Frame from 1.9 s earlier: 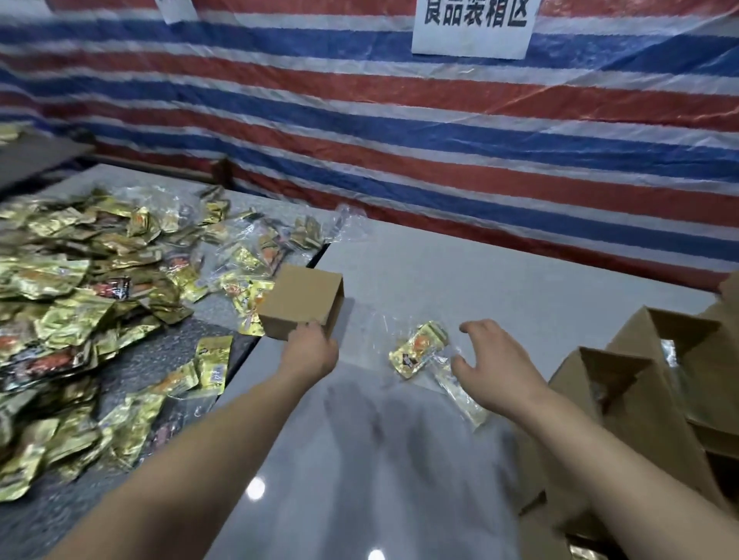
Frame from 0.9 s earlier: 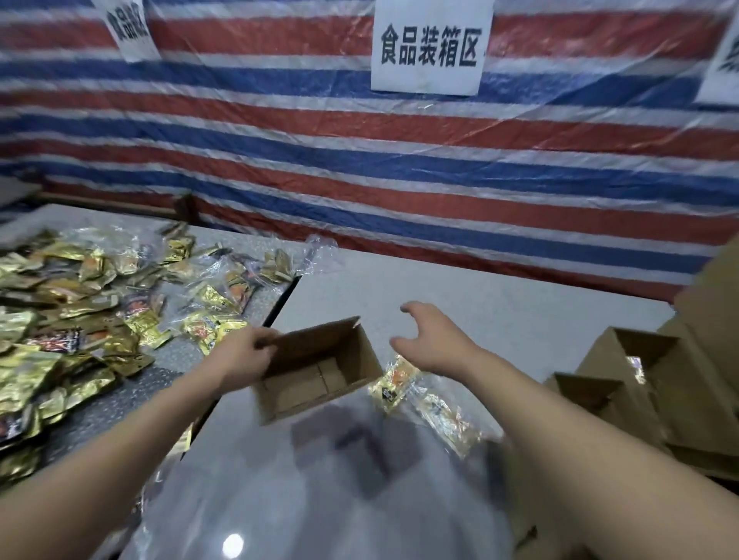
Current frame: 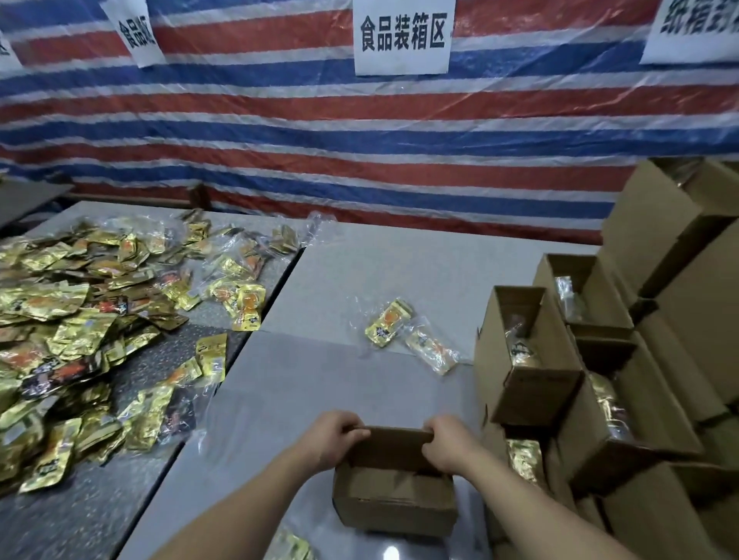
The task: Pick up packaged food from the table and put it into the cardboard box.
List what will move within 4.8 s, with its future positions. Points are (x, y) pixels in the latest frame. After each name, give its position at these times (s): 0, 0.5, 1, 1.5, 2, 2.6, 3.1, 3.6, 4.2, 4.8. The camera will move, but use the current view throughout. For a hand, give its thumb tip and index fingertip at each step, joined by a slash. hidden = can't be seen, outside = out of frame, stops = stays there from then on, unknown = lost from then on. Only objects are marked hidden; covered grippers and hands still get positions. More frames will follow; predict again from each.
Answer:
small open cardboard box: (395, 481) (389, 483) (401, 441) (401, 441) (401, 441) (380, 486) (383, 475) (382, 472) (387, 460) hidden
pale gold snack pack in clear bag: (430, 349) (430, 349) (430, 349) (445, 340) (483, 261) (372, 426) (362, 484) (373, 481) (364, 476) hidden
left hand: (368, 427)/(363, 438) (378, 417)/(366, 435) (420, 347)/(449, 321) (439, 361)/(437, 322) (470, 304)/(468, 239) (350, 438)/(359, 442) (355, 435)/(361, 445) (355, 437)/(361, 448) (358, 432)/(363, 437) (403, 323)/(391, 292)
right hand: (427, 446)/(424, 444) (408, 460)/(418, 455) (431, 390)/(434, 388) (438, 370)/(440, 369) (457, 265)/(437, 260) (364, 435)/(352, 424) (363, 510)/(375, 480) (358, 486)/(365, 482) (370, 474)/(375, 475) (414, 344)/(426, 337)

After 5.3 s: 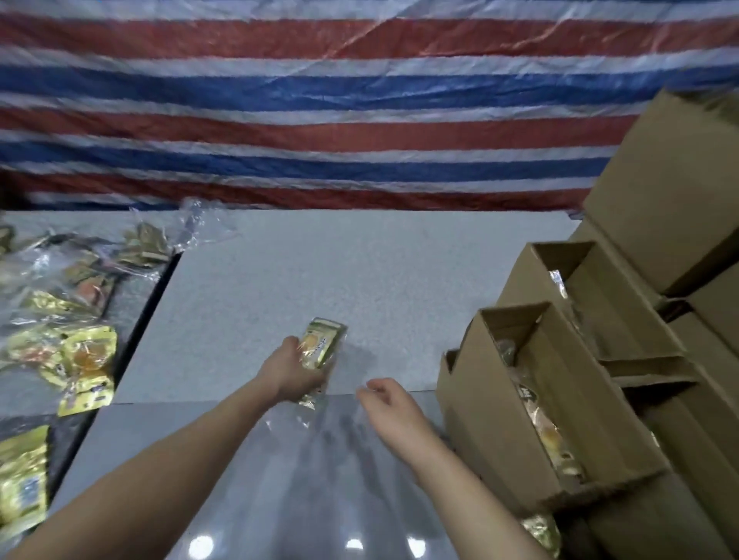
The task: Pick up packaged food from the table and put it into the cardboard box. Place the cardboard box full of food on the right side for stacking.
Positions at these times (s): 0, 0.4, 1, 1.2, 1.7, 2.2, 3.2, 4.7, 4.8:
gold and orange snack pack in clear bag: (315, 356) (448, 233) (623, 465) outside outside outside outside outside outside
left hand: (330, 370)/(305, 350) (493, 290)/(442, 193) (412, 477)/(447, 475) (295, 526)/(311, 519) outside outside outside outside outside
right hand: (355, 385)/(361, 384) (452, 177)/(320, 199) (670, 437)/(507, 353) outside/(499, 457) outside outside outside outside outside

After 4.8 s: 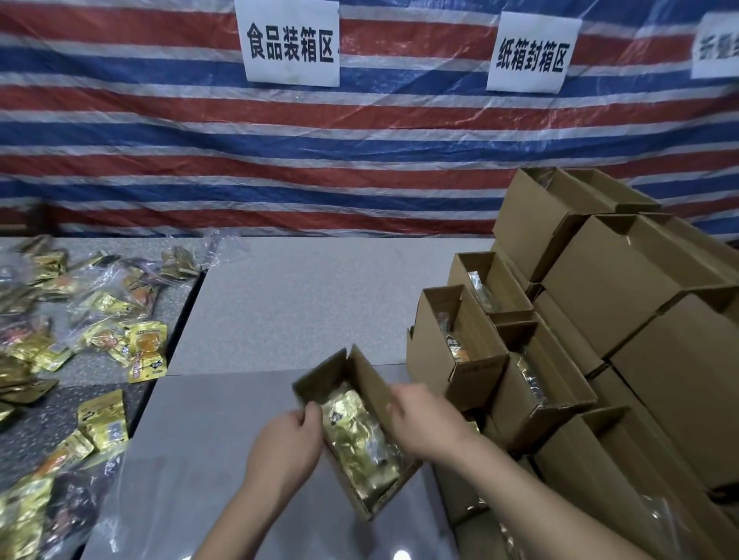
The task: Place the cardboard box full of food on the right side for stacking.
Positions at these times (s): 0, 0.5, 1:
small open cardboard box: (358, 433) (474, 419) (521, 443)
gold and orange snack pack in clear bag: (359, 443) (460, 435) (518, 449)
left hand: (311, 399)/(309, 445) (429, 376)/(408, 400) (486, 404)/(479, 424)
right hand: (390, 404)/(389, 414) (506, 390)/(517, 415) (554, 416)/(567, 426)

